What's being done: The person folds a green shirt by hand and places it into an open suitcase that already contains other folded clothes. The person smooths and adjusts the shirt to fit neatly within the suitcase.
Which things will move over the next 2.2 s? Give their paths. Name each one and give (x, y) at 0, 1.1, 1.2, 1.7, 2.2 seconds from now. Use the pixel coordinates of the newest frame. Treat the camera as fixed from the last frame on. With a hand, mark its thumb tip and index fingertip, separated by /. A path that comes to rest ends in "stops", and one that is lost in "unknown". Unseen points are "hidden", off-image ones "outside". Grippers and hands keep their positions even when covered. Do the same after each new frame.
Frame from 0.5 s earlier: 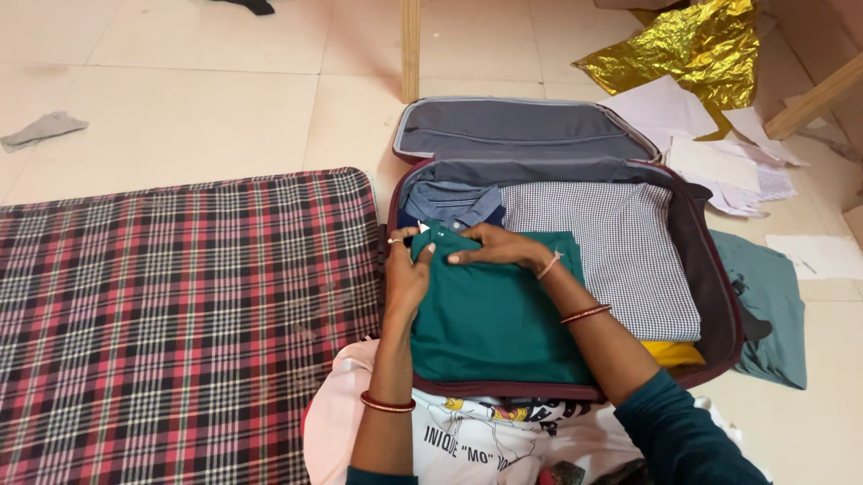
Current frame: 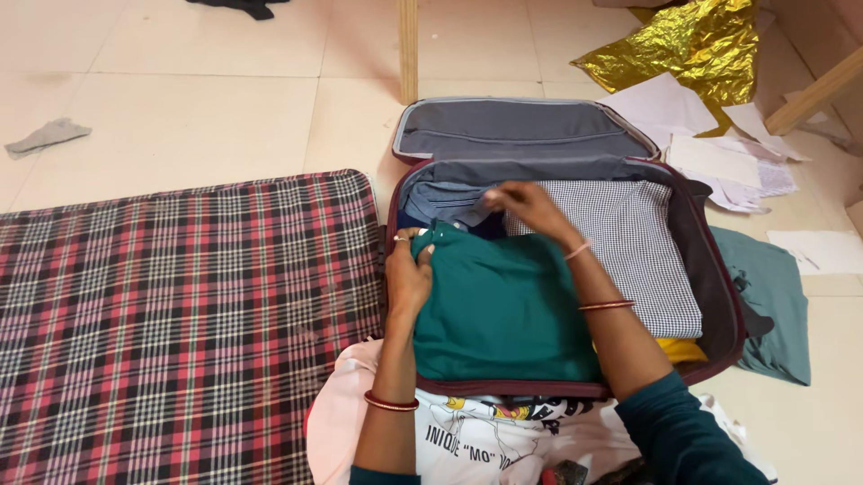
left hand: (429, 247)/(419, 236) (424, 247)/(417, 235) (429, 248)/(422, 234) (447, 259)/(445, 245) (439, 254)/(432, 240)
right hand: (491, 195)/(486, 198) (495, 231)/(498, 231) (481, 215)/(479, 205) (450, 206)/(444, 198) (453, 252)/(448, 254)

